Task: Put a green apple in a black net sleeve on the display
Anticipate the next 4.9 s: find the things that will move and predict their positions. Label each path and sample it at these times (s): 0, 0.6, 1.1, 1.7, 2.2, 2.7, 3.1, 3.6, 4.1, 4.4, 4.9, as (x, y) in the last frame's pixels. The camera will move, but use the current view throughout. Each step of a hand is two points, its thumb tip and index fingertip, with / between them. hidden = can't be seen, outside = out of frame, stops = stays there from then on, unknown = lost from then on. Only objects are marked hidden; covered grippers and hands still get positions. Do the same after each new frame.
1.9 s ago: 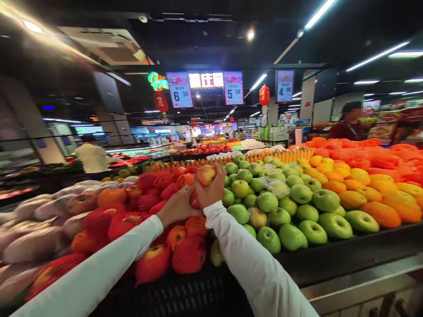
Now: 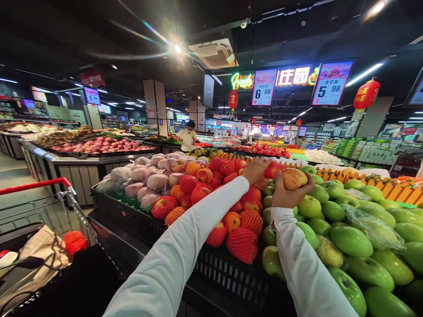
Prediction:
red-yellow apple: (293, 179) (290, 179) (269, 183) (261, 187) (266, 186) (254, 189) (260, 186) (265, 186) (259, 187) (262, 187) (254, 186)
orange foam net sleeve: (252, 177) (252, 177) (252, 177) (249, 180) (242, 179) (243, 184) (252, 179) (249, 179) (247, 180) (251, 183) (250, 184)
left hand: (268, 179)/(271, 160) (224, 184)/(226, 169) (251, 179)/(249, 169) (246, 184)/(250, 171) (237, 177)/(235, 175) (244, 180)/(240, 181) (246, 173)/(245, 179) (248, 176)/(248, 173) (247, 177)/(250, 171) (251, 185)/(254, 179) (250, 191)/(253, 179)
right hand: (278, 171)/(305, 172) (275, 171)/(301, 172) (270, 175)/(271, 177) (266, 176)/(262, 177) (273, 178)/(268, 176) (255, 179)/(253, 180) (263, 177)/(262, 176) (268, 176)/(266, 176) (262, 177)/(259, 176) (254, 182)/(258, 179) unknown

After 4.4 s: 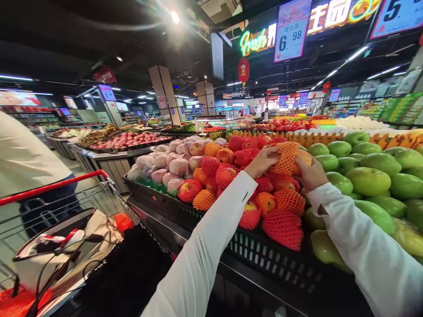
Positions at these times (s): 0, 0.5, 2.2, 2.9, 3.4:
red-yellow apple: (301, 162) (289, 162) (301, 160) (288, 160) (260, 145)
orange foam net sleeve: (286, 158) (284, 160) (300, 160) (289, 162) (260, 145)
left hand: (287, 160)/(289, 153) (285, 167)/(287, 153) (294, 165)/(288, 164) (296, 168)/(296, 146) (263, 144)/(254, 139)

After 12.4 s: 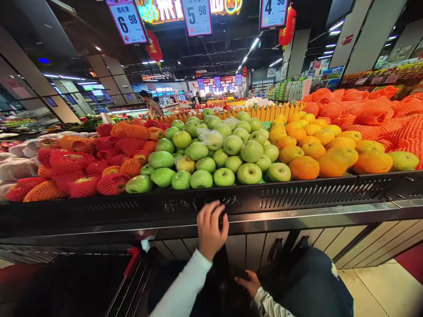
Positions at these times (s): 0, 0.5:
left hand: (225, 216)/(225, 207) (233, 174)/(222, 163)

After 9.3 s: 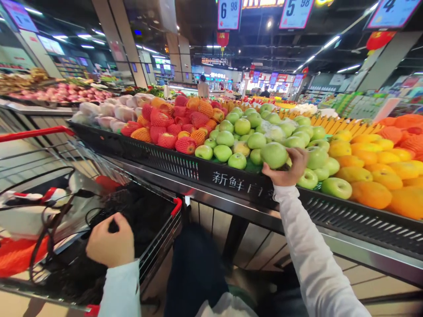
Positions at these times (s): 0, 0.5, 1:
green apple: (274, 155) (301, 247) (276, 297)
black foam net sleeve: (114, 225) (230, 246) (252, 270)
left hand: (120, 215)/(115, 216) (224, 251)/(221, 240) (247, 275)/(248, 252)
right hand: (265, 162)/(284, 151) (317, 249)/(290, 231) (290, 307)/(266, 274)

